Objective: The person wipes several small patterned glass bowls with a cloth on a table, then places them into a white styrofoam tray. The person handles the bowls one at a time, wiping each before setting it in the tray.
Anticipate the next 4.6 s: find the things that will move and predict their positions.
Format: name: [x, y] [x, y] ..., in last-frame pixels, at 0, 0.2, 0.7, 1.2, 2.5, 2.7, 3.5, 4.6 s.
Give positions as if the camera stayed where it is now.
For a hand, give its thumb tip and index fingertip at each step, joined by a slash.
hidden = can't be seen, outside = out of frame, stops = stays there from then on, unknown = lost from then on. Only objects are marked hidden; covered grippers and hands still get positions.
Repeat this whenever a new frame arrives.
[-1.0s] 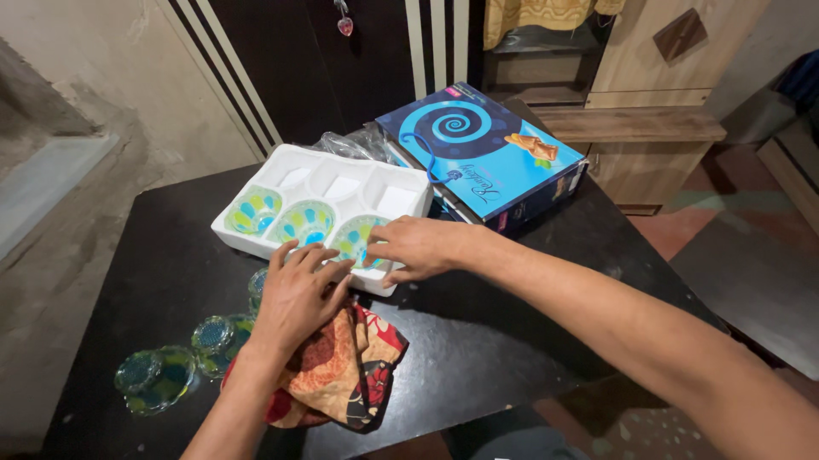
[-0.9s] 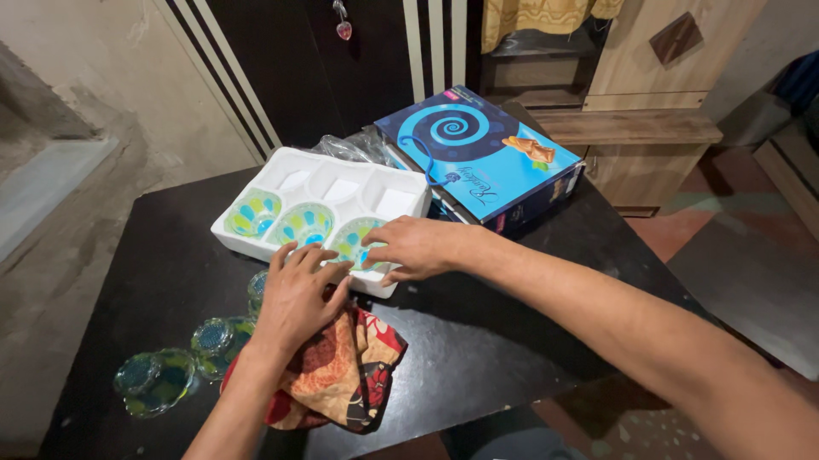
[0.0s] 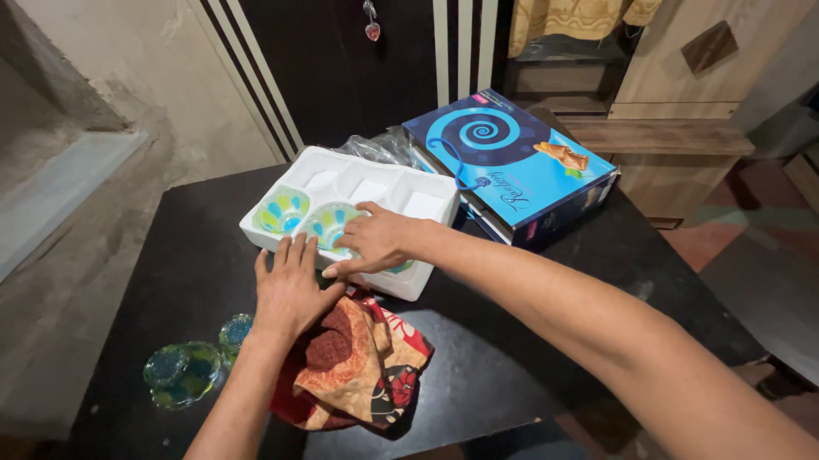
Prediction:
green and blue patterned glass bowl: [395, 262] [395, 262] [395, 262] [395, 262] [395, 262] [395, 262] [395, 262] [393, 241]
left hand: [341, 284]/[311, 237] [342, 284]/[310, 236] [348, 283]/[311, 236] [341, 285]/[309, 237] [320, 265]/[270, 230] [318, 264]/[269, 230] [324, 257]/[283, 226] [360, 257]/[338, 238]
right hand: [337, 277]/[345, 247] [337, 277]/[342, 248] [322, 270]/[325, 245] [323, 275]/[326, 240] [283, 230]/[304, 239] [286, 232]/[301, 241] [318, 232]/[296, 213] [386, 295]/[377, 247]

